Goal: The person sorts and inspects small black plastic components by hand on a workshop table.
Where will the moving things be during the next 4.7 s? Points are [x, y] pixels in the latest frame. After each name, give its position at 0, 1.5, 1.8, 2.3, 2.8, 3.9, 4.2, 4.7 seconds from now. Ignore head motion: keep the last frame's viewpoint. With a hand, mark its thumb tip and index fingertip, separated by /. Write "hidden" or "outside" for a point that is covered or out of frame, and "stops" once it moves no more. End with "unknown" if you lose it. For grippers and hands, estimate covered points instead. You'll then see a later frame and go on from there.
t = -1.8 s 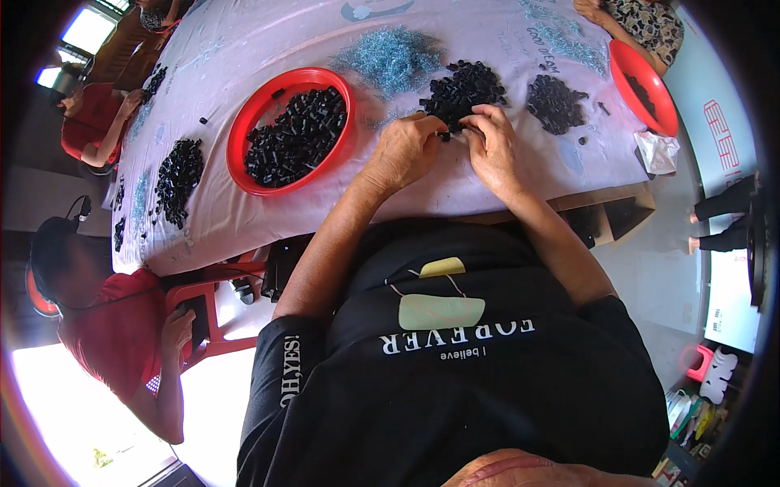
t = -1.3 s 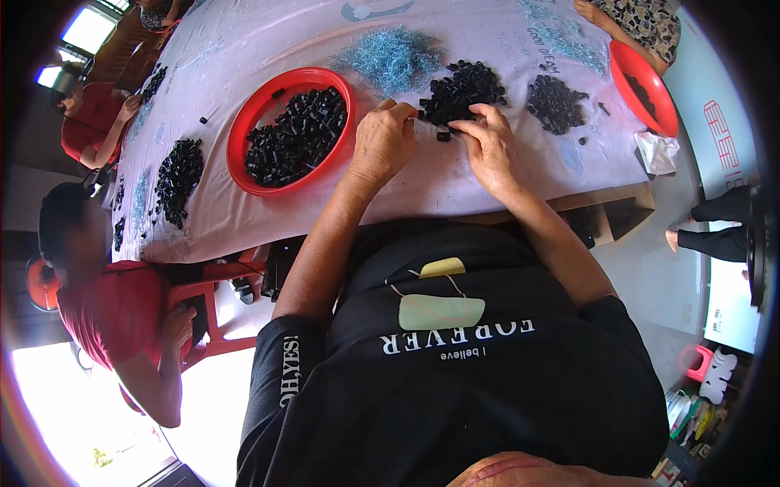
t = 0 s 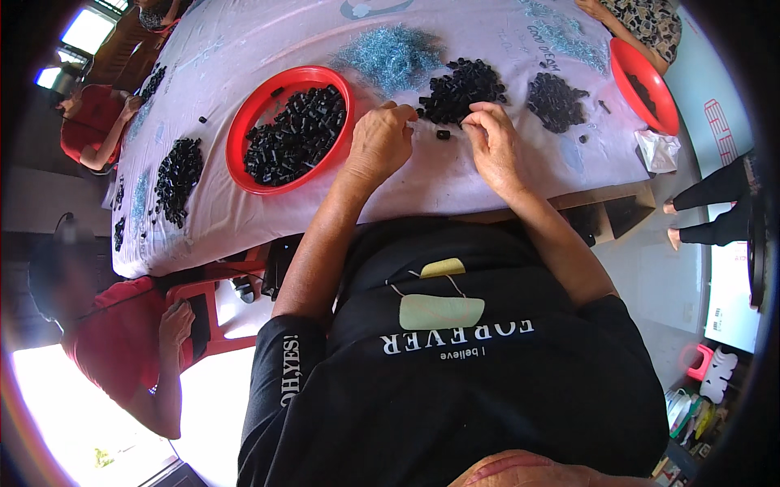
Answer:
left hand: [405, 129]/[411, 123] [408, 129]/[407, 126] [405, 125]/[403, 121] [416, 125]/[431, 113] [409, 123]/[418, 114] [398, 118]/[403, 113] [405, 126]/[409, 120] [404, 116]/[403, 111]

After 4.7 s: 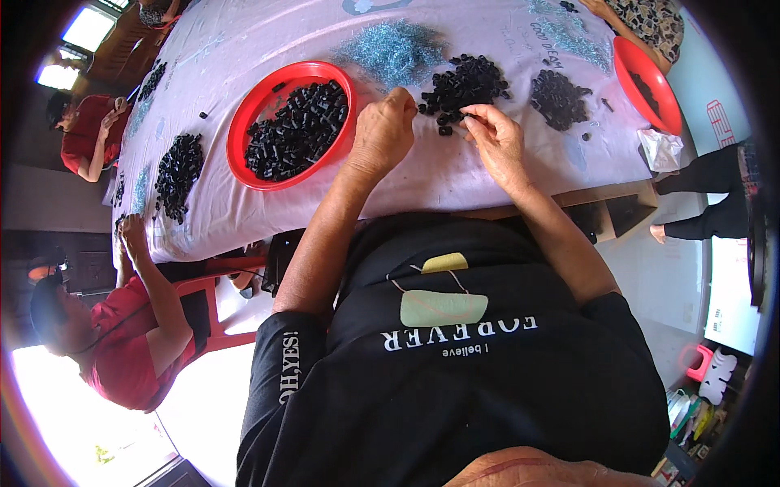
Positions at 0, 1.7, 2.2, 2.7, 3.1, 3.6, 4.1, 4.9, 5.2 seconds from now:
small black plastic piece: hidden hidden [475, 124] [476, 126] [470, 137] [464, 144] stops
left hand: [407, 112]/[406, 107] [432, 130]/[434, 127] [433, 128]/[436, 123] [433, 126]/[435, 123] [436, 129]/[438, 126] [441, 133]/[443, 130] [441, 137]/[442, 131] [452, 145]/[457, 136] [445, 130]/[448, 124]
right hand: [465, 120]/[462, 111] [467, 118]/[463, 113] [479, 110]/[476, 103] [483, 113]/[479, 111] [477, 118]/[474, 115] [473, 117]/[471, 114] [467, 122]/[465, 118] [470, 119]/[466, 117] [473, 115]/[468, 111]

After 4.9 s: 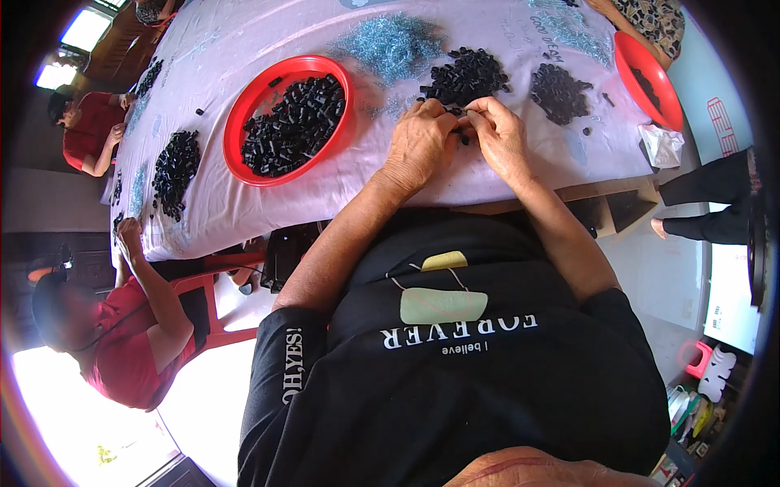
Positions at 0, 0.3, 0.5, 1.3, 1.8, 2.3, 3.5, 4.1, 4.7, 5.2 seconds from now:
black plastic cap: hidden hidden hidden [436, 112] [436, 113] [433, 115] [438, 134] [433, 119] [443, 111] [445, 112]
left hand: [451, 139]/[457, 130] [444, 123]/[447, 117] [440, 114]/[444, 108] [429, 118]/[432, 107] [431, 119]/[434, 106] [429, 119]/[431, 108] [430, 139]/[437, 130] [424, 122]/[430, 113] [434, 118]/[437, 103] [433, 117]/[439, 103]
right hand: [469, 113]/[465, 111] [472, 108]/[467, 105] [475, 106]/[466, 99] [462, 116]/[460, 104] [469, 117]/[463, 108] [462, 129]/[470, 128] [458, 129]/[455, 120] [469, 110]/[470, 105] [465, 114]/[464, 106] [460, 121]/[460, 111]

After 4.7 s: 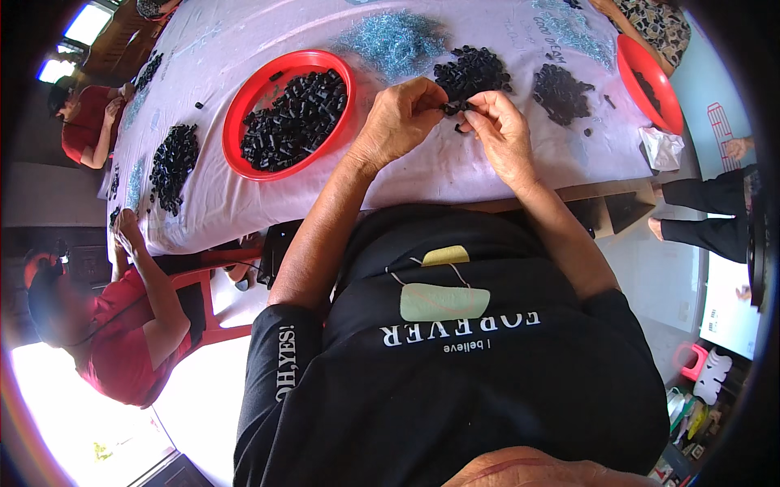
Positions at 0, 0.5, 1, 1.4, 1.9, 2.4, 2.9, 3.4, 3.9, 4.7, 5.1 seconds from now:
black plastic cap: [446, 108] [449, 110] [450, 111] [442, 128] [446, 140] stops
small black plastic insert: [463, 106] [463, 110] [461, 112] [475, 100] [479, 99] [482, 99] [469, 108] [461, 109] [457, 111] stops
left hand: [436, 115]/[440, 100] [436, 114]/[443, 100] [437, 114]/[445, 102] [434, 130]/[440, 120] [412, 109]/[415, 106] [420, 123]/[420, 121] [424, 110]/[430, 104] [435, 110]/[437, 101] [440, 113]/[443, 104] stops
right hand: [468, 112]/[468, 103] [463, 119]/[463, 109] [459, 121]/[457, 108] [472, 108]/[472, 99] [476, 104]/[476, 95] [479, 105]/[480, 97] [468, 113]/[466, 105] [462, 115]/[460, 108] [460, 116]/[458, 109] [455, 123]/[453, 115] [456, 122]/[454, 115]

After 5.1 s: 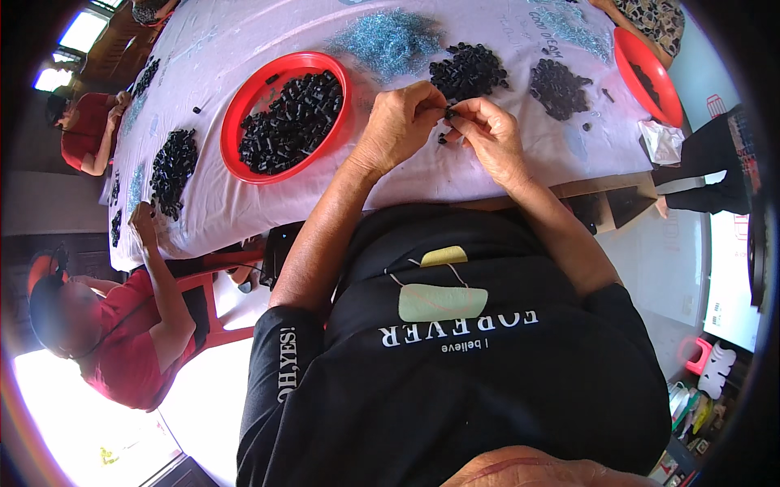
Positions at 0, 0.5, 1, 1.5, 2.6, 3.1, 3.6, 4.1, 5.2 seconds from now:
black plastic cap: [442, 139] [442, 139] [442, 139] [442, 139] [439, 139] [435, 142] [445, 113] stops
small black plastic insert: [450, 113] [451, 114] [458, 109] [459, 103] [463, 102] [462, 103] [456, 104] [453, 109] [452, 111]
left hand: [437, 112]/[439, 102] [440, 111]/[438, 102] [449, 111]/[451, 101] [432, 112]/[438, 107] [432, 136]/[438, 131] [428, 140]/[427, 136] [436, 121]/[437, 114] [437, 104]/[441, 98] [435, 111]/[441, 104]
right hand: [452, 120]/[450, 113] [453, 119]/[451, 113] [460, 113]/[456, 109] [464, 108]/[458, 97] [464, 107]/[460, 101] [464, 107]/[460, 101] [461, 110]/[455, 101] [456, 115]/[447, 106] [453, 116]/[450, 111]

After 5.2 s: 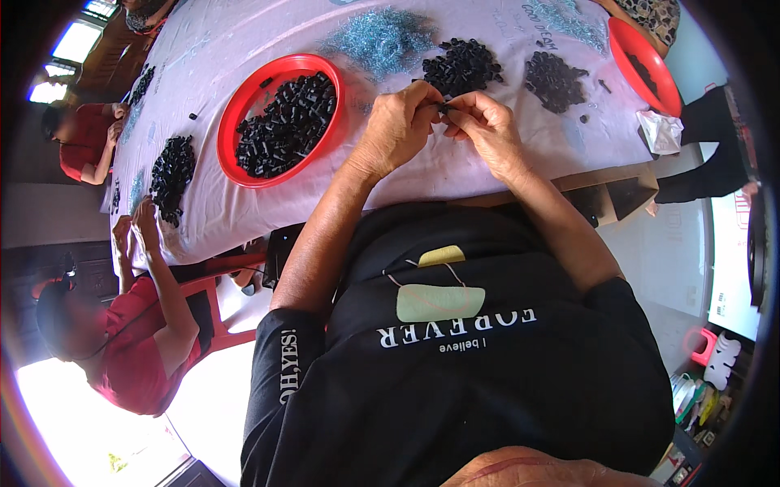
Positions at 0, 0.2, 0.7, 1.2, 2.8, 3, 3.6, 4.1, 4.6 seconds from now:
black plastic cap: [442, 108] [442, 109] [443, 110] [443, 114] [448, 109] [448, 110] [446, 111] [310, 72] hidden
left hand: [429, 108]/[435, 101] [429, 108]/[435, 101] [430, 109]/[436, 104] [432, 113]/[437, 110] [450, 125]/[444, 99] [452, 121]/[444, 100] [444, 119]/[442, 105] [316, 78]/[314, 60] [332, 75]/[335, 65]
right hand: [448, 112]/[445, 108] [449, 113]/[447, 110] [449, 115]/[449, 112] [448, 119]/[450, 117] [455, 111]/[457, 109] [455, 112]/[458, 110] [456, 108]/[457, 110] [460, 106]/[462, 102] [454, 122]/[455, 111]

